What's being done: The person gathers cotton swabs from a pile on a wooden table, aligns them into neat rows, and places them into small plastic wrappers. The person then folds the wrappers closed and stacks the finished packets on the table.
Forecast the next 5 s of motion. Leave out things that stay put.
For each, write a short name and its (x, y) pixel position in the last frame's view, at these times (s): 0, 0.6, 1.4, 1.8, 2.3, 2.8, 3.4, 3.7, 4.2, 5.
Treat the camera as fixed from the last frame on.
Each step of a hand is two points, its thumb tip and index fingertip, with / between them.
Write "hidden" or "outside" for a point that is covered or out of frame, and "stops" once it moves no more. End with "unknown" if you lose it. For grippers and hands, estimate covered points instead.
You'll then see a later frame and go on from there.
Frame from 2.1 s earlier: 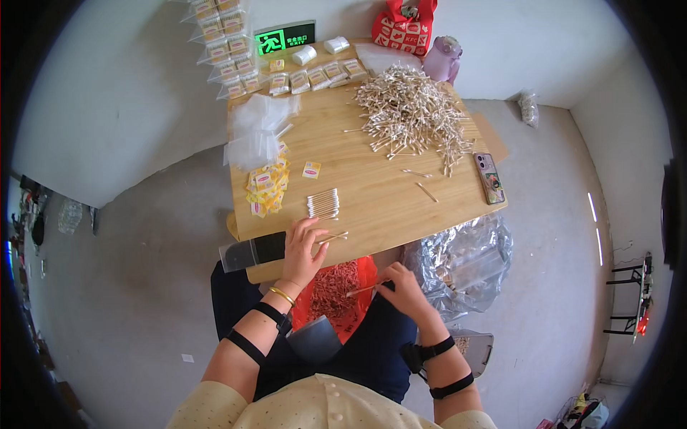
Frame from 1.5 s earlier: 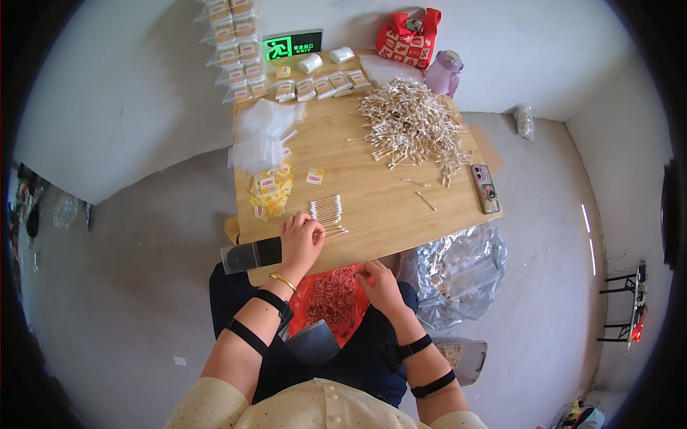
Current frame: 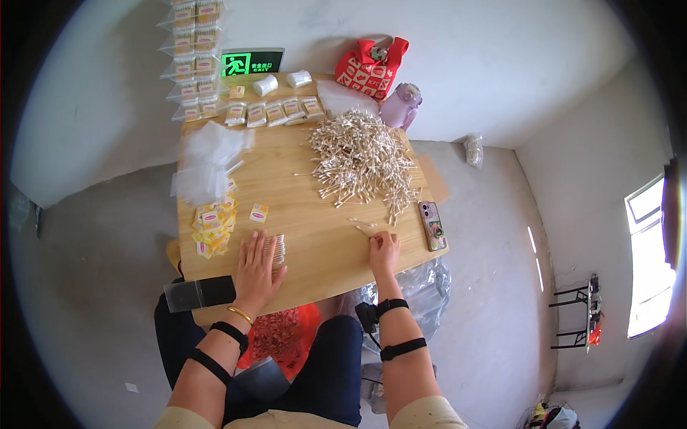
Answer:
row of cotton swabs: (273, 250) (275, 255) (278, 254) (279, 253) (281, 251) (282, 249) (284, 246) (284, 242) (276, 251) (285, 246)
cotton swab: (365, 233) (289, 231) hidden hidden hidden hidden hidden hidden hidden hidden
left hand: (283, 268)/(273, 237) (285, 272)/(273, 240) (287, 272)/(273, 240) (288, 271)/(273, 240) (291, 271)/(275, 239) (292, 271)/(274, 238) (293, 248)/(280, 218) (296, 255)/(282, 223) (265, 228)/(243, 197) (293, 253)/(281, 221)
right hand: (371, 242)/(376, 235) (297, 232)/(297, 228) (304, 217)/(305, 213) (338, 196)/(328, 187) (287, 214)/(282, 212) (303, 220)/(292, 210) (310, 219)/(306, 215) (327, 212)/(325, 209) (291, 219)/(288, 217) (327, 214)/(330, 206)

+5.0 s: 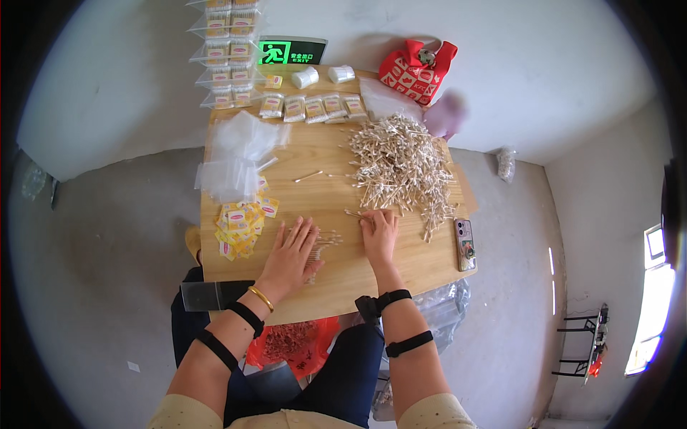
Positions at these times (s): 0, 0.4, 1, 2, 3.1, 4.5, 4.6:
row of cotton swabs: (315, 253) (314, 248) (320, 246) (320, 241) stops
left hand: (323, 262)/(313, 228) (323, 262)/(311, 225) (322, 261)/(314, 230) (325, 261)/(316, 227) (326, 263)/(315, 225) (329, 230)/(314, 194) (329, 231)/(314, 194)
right hand: (361, 223)/(366, 215) (325, 222)/(322, 218) (346, 207)/(346, 202) (337, 189)/(334, 187) (327, 206)/(324, 203) (346, 220)/(348, 199) (346, 220)/(348, 199)

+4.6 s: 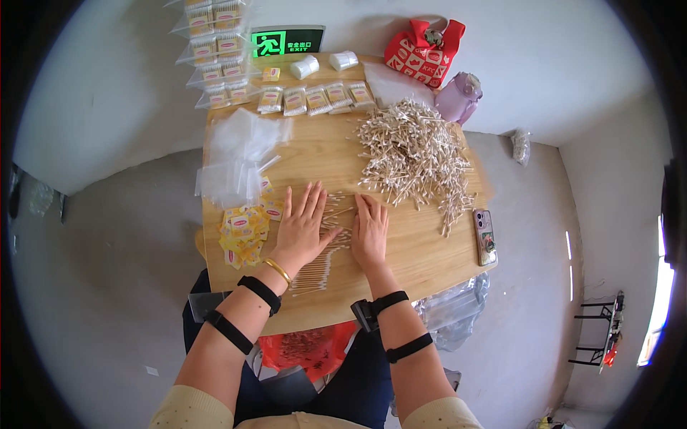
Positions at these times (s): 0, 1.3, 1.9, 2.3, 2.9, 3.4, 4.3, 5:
left hand: (340, 229)/(322, 190) (312, 236)/(299, 200) (329, 232)/(315, 197) (327, 234)/(314, 197) (338, 215)/(327, 181) (325, 217)/(320, 193) (333, 263)/(324, 218) (337, 273)/(328, 226)
right hand: (357, 216)/(359, 194) (348, 215)/(349, 210) (352, 212)/(351, 208) (353, 211)/(352, 207) (356, 210)/(356, 200) (365, 209)/(365, 200) stops

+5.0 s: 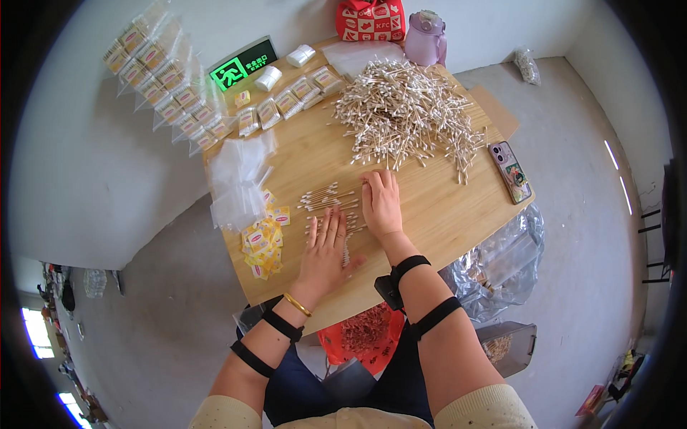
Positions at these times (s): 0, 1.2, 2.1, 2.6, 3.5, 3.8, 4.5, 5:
left hand: (363, 257)/(340, 214) (320, 226)/(296, 195) unknown
right hand: (365, 185)/(363, 179) (358, 187)/(358, 171) (343, 179)/(336, 165) (342, 182)/(336, 169) (369, 188)/(359, 174) (381, 214)/(377, 196) (374, 215)/(373, 199) (363, 211)/(362, 189)

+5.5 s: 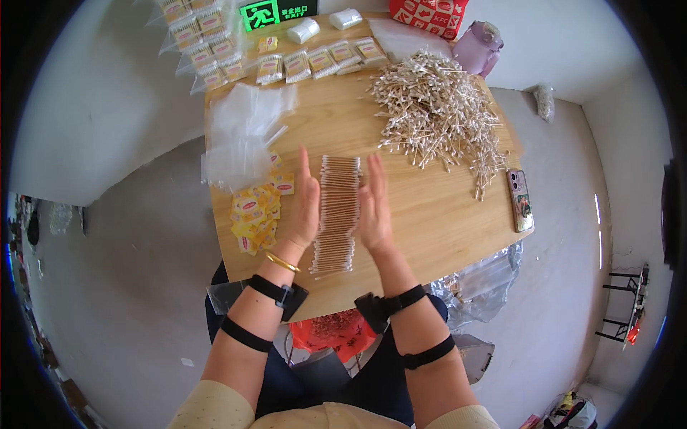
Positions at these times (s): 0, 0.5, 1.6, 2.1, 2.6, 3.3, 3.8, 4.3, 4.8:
left hand: (320, 182)/(304, 146) (296, 186)/(294, 147) (349, 246)/(326, 201) (340, 286)/(332, 249) (354, 287)/(341, 246) (359, 285)/(339, 239) (360, 249)/(333, 201) (349, 250)/(323, 203) (333, 277)/(311, 238)
right hand: (360, 185)/(369, 154) (371, 186)/(374, 157) (344, 226)/(352, 194) (378, 260)/(384, 232) (372, 250)/(382, 224) (370, 250)/(379, 225) (369, 250)/(378, 226) (368, 252)/(378, 227) (375, 248)/(381, 223)

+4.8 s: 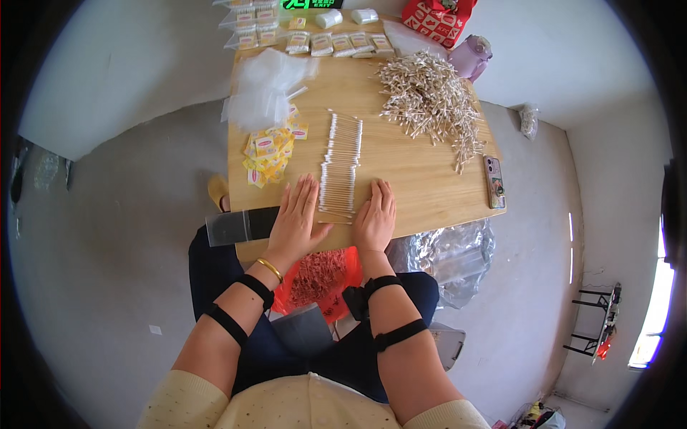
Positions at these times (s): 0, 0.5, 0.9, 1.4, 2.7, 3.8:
cotton swab: (335, 221) (335, 221) (335, 221) (330, 217) (341, 220) (336, 286)
left hand: (328, 224)/(316, 181) (320, 218)/(317, 192) (320, 223)/(313, 204) (322, 225)/(313, 210) (339, 228)/(332, 211) (318, 291)/(314, 276)
right hand: (368, 202)/(376, 182) (367, 201)/(375, 183) (350, 217)/(350, 209) (343, 215)/(341, 210) (345, 221)/(345, 221) (338, 276)/(341, 270)

